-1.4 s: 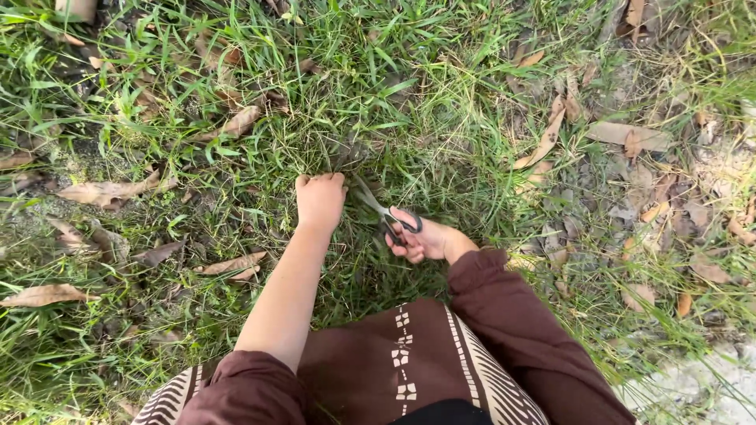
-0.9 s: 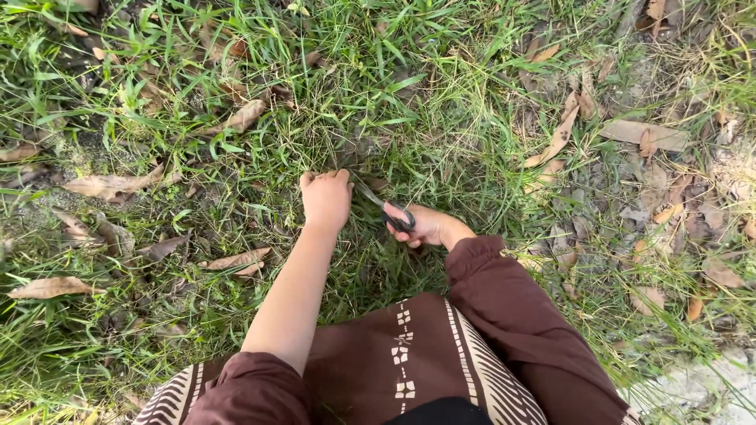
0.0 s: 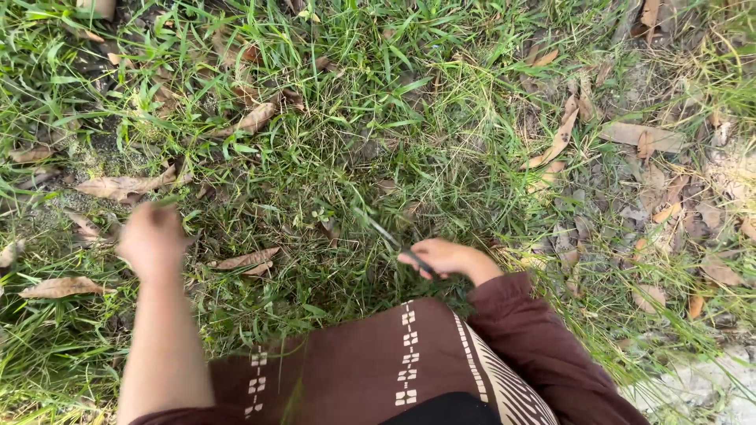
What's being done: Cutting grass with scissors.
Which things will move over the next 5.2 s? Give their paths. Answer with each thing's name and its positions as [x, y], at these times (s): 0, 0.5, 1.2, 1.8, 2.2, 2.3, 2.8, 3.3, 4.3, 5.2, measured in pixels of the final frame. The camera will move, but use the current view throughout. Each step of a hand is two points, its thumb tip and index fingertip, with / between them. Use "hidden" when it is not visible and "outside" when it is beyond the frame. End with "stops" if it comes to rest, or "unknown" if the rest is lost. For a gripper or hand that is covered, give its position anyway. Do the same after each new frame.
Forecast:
black-handled scissors: [399, 247] [417, 218] [387, 249] [374, 239] [389, 241] [390, 245] [391, 244] [381, 240] [428, 223] [417, 239]
left hand: [172, 213]/[162, 210] [286, 205]/[258, 184] [338, 218]/[328, 203] [337, 215]/[329, 216] [246, 205]/[231, 193] [236, 204]/[211, 186] [338, 227]/[327, 216] [337, 225]/[333, 218] [283, 203]/[271, 193] [348, 207]/[349, 204]
right hand: [397, 254]/[417, 268] [422, 235]/[427, 253] [395, 245]/[405, 279] [376, 235]/[385, 264] [392, 248]/[404, 268] [393, 253]/[408, 270] [398, 245]/[411, 274] [385, 238]/[400, 267] [431, 232]/[435, 255] [418, 270]/[445, 249]

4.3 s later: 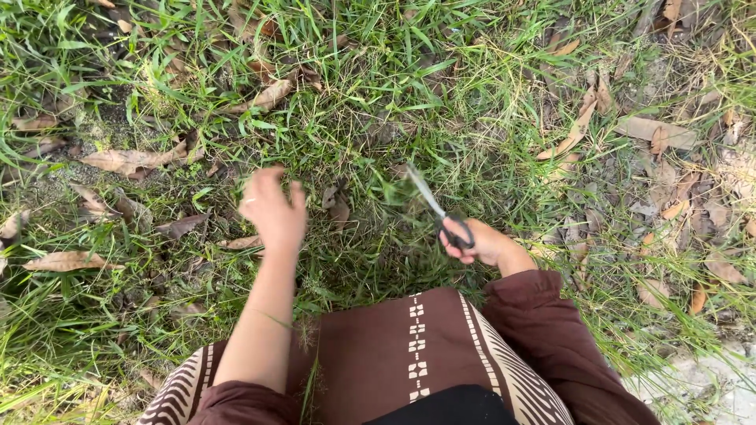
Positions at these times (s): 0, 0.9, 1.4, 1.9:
black-handled scissors: [441, 214] [429, 229] [394, 202] [417, 233]
left hand: [297, 186]/[285, 175] [362, 193]/[362, 190] [370, 191]/[367, 184] [350, 186]/[347, 183]
right hand: [444, 222]/[446, 245] [429, 260]/[456, 240] [408, 229]/[423, 202] [417, 248]/[434, 249]

